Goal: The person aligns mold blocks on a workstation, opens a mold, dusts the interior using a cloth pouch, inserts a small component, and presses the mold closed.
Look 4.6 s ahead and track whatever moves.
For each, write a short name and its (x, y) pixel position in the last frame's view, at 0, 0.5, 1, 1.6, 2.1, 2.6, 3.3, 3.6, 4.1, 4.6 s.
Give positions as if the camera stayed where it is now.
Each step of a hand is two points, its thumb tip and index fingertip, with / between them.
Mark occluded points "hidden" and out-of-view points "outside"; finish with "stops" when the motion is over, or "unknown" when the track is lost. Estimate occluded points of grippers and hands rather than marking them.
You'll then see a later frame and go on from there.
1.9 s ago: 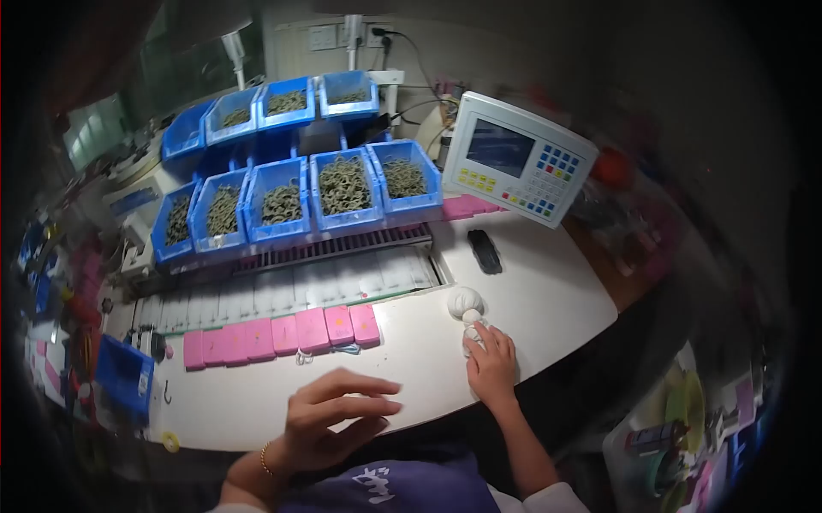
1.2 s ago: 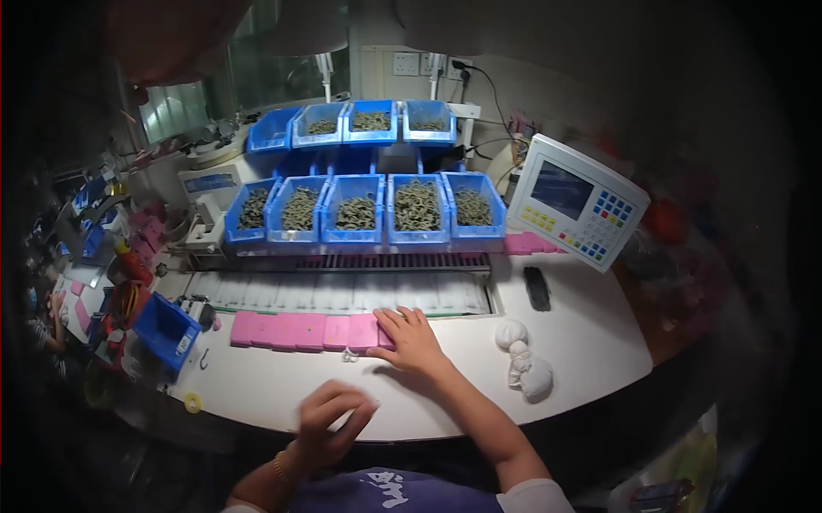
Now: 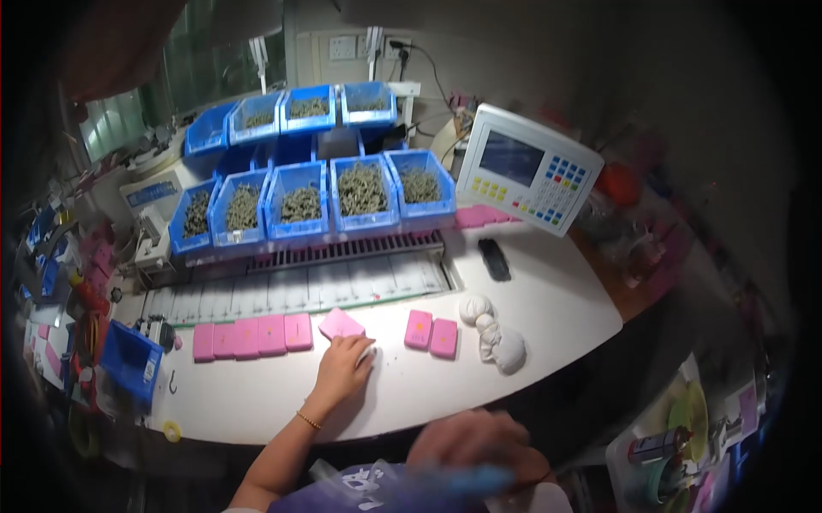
blue face mask: (450, 485) (401, 485) (357, 481) (333, 442) (318, 412) (351, 373) (350, 354) (363, 376) (348, 406) hidden
left hand: (372, 357)/(372, 342) (349, 379)/(364, 384) (343, 496)/(343, 477) outside (285, 430)/(292, 423) (336, 369)/(320, 342) (337, 360)/(341, 349) (346, 376)/(357, 357) (347, 429)/(352, 420) outside
right hand: (448, 485)/(442, 460) outside (425, 502)/(419, 475) outside (442, 422)/(450, 403) (391, 397)/(369, 378) (380, 401)/(382, 395) (402, 414)/(420, 386) (405, 449)/(420, 432) outside

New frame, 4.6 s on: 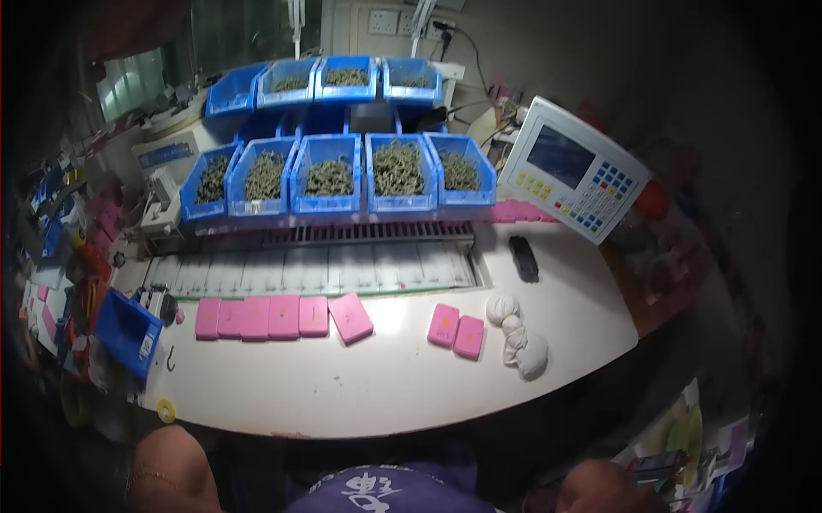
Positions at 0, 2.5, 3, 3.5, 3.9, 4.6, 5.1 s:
black phone: (523, 258) (523, 258) (523, 258) (524, 258) (530, 271) (373, 394) (118, 401)

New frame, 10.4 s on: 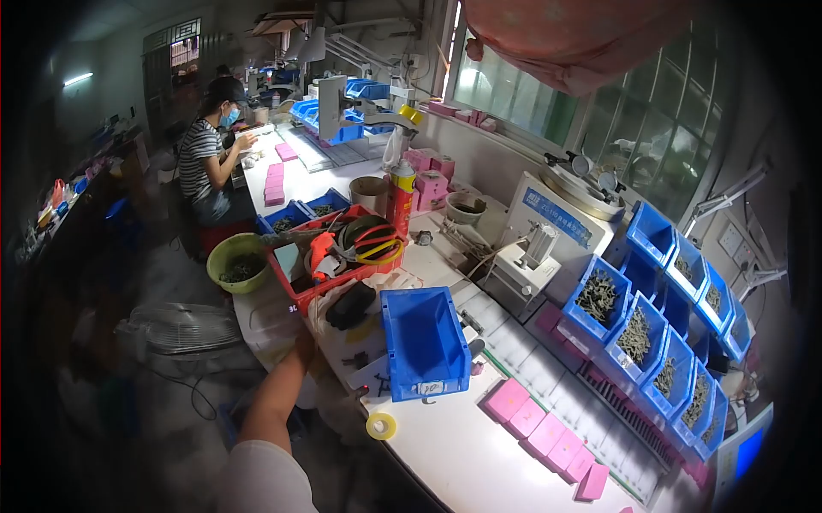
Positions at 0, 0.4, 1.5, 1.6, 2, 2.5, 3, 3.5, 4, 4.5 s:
pink mold block: hidden hidden outside outside outside (613, 493) stops
pink mold block: hidden hidden outside outside outside (604, 487) stops

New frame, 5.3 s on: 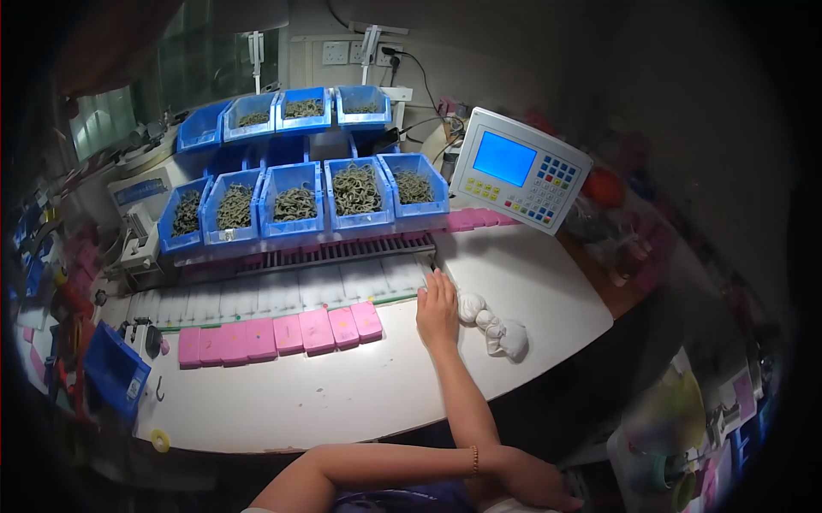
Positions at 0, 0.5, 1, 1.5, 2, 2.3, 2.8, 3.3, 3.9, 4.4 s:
left hand: (569, 506)/(548, 500) (559, 485)/(526, 483) (547, 488)/(541, 490) (559, 496)/(551, 494) (560, 495)/(548, 494) (562, 489)/(542, 487) (466, 336)/(457, 336) (461, 387)/(466, 360) (540, 459)/(511, 457) outside/(555, 502)

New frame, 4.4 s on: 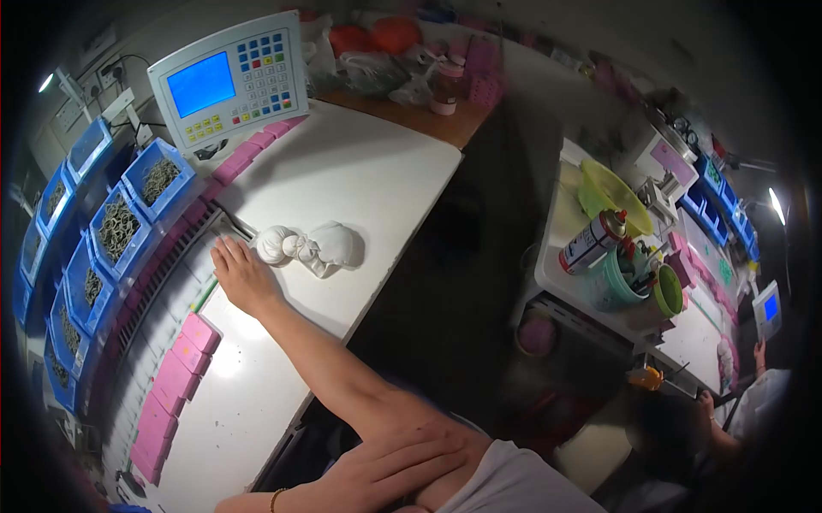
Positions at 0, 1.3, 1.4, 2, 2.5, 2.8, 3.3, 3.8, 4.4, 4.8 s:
left hand: outside/(459, 457) (302, 338)/(285, 316) (305, 343)/(292, 329) (335, 375)/(328, 359) (345, 390)/(336, 384) (226, 301)/(219, 302) (212, 299)/(201, 289) (221, 301)/(213, 297) (195, 408)/(198, 412) (301, 493)/(281, 476)
right hand: (218, 272)/(217, 248) (221, 258)/(225, 233) (221, 257)/(225, 233) (222, 258)/(226, 235) (222, 259)/(225, 234) (224, 261)/(226, 234) (194, 405)/(181, 401) (186, 412)/(182, 405) (252, 365)/(248, 358) (239, 429)/(214, 400)

